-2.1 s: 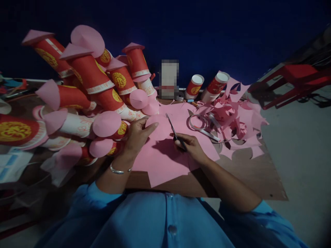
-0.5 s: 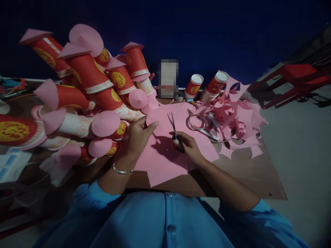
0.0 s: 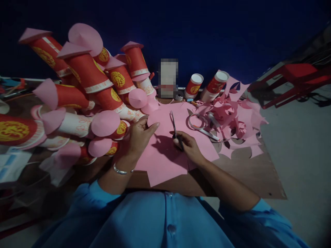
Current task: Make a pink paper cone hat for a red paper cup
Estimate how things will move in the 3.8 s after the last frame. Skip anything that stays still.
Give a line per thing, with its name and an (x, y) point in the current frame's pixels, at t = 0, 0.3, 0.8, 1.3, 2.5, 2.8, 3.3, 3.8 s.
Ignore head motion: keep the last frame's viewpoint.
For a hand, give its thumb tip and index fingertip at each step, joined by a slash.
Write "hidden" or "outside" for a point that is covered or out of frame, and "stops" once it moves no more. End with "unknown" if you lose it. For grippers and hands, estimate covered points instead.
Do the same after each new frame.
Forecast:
left hand: (159, 123)/(158, 121) (158, 123)/(157, 122) (158, 122)/(156, 123) (158, 121)/(155, 122) (152, 119)/(150, 122) stops

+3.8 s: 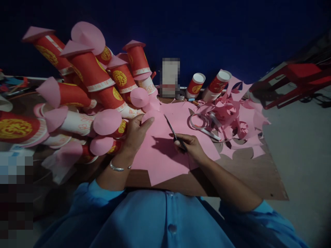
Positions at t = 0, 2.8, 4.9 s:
black-handled scissors: (174, 134) (174, 133) (185, 128)
pink paper circle: (155, 123) (157, 129) hidden
left hand: (154, 118)/(151, 122) (161, 123)/(160, 118) unknown
right hand: (174, 142)/(168, 135) (174, 142)/(169, 135) (175, 140)/(178, 130)

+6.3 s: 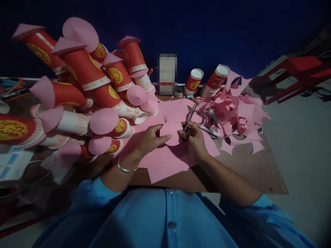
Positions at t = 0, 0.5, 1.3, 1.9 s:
black-handled scissors: (188, 123) (186, 124) (175, 129) (173, 131)
pink paper circle: (171, 134) (171, 130) (157, 128) (157, 129)
left hand: (172, 136)/(171, 132) (168, 129)/(163, 131) (159, 121)/(156, 115) (159, 122)/(157, 115)
right hand: (177, 132)/(181, 124) (175, 133)/(179, 128) (172, 137)/(169, 131) (170, 141)/(168, 134)

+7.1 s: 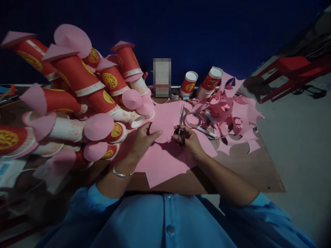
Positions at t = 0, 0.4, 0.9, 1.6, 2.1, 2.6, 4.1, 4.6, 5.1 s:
black-handled scissors: (180, 127) (181, 126) (185, 125) (183, 127) (174, 131) (168, 136) (167, 138) (170, 136) (179, 130)
pink paper circle: (161, 131) (160, 127) (168, 130) (165, 133) (154, 123) (154, 124) (153, 125) (149, 120) (156, 123)
left hand: (164, 130)/(162, 124) (160, 128)/(158, 127) (155, 132)/(162, 123) (166, 135)/(164, 131) (153, 122)/(153, 120) (154, 123)/(154, 122) (153, 123)/(154, 118) (150, 120)/(149, 116) (155, 124)/(155, 119)
right hand: (171, 136)/(174, 129) (176, 132)/(174, 128) (175, 135)/(179, 124) (171, 138)/(175, 128) (170, 139)/(169, 133) (166, 148)/(163, 140) (166, 148)/(162, 140) (170, 142)/(171, 136) (184, 136)/(182, 128)

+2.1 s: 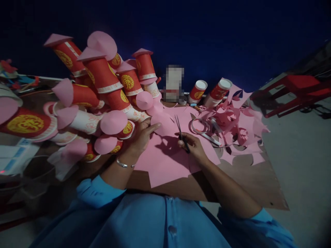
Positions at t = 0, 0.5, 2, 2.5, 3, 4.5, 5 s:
black-handled scissors: (181, 134) (174, 138) (173, 140) (176, 138) (184, 134) hidden (195, 139)
pink paper circle: (163, 125) (163, 125) (162, 126) (159, 121) (164, 125) (174, 138) (167, 146)
left hand: (162, 124)/(161, 122) (163, 125)/(163, 123) (162, 124)/(163, 120) (159, 121)/(158, 118) (163, 125)/(162, 121) (167, 139)/(163, 134) (164, 142)/(166, 135)
right hand: (176, 141)/(175, 135) (171, 150)/(169, 141) (171, 150)/(167, 142) (174, 145)/(176, 139) (189, 140)/(187, 132) (177, 137)/(183, 141) (176, 142)/(174, 142)

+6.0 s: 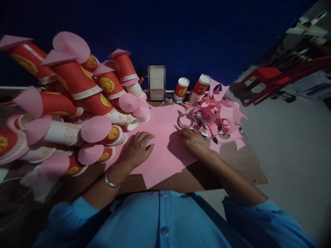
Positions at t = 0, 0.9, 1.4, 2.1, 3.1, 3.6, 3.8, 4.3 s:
black-handled scissors: (185, 134) (189, 140) stops
white and blue glue stick: (202, 119) (202, 117) (191, 117) (154, 135) (157, 135) (155, 138) stops
right hand: (180, 138)/(178, 139) (202, 121)/(201, 117) (189, 120)/(186, 115) (165, 135)/(160, 133) (165, 135)/(162, 135) (163, 135)/(166, 142) stops

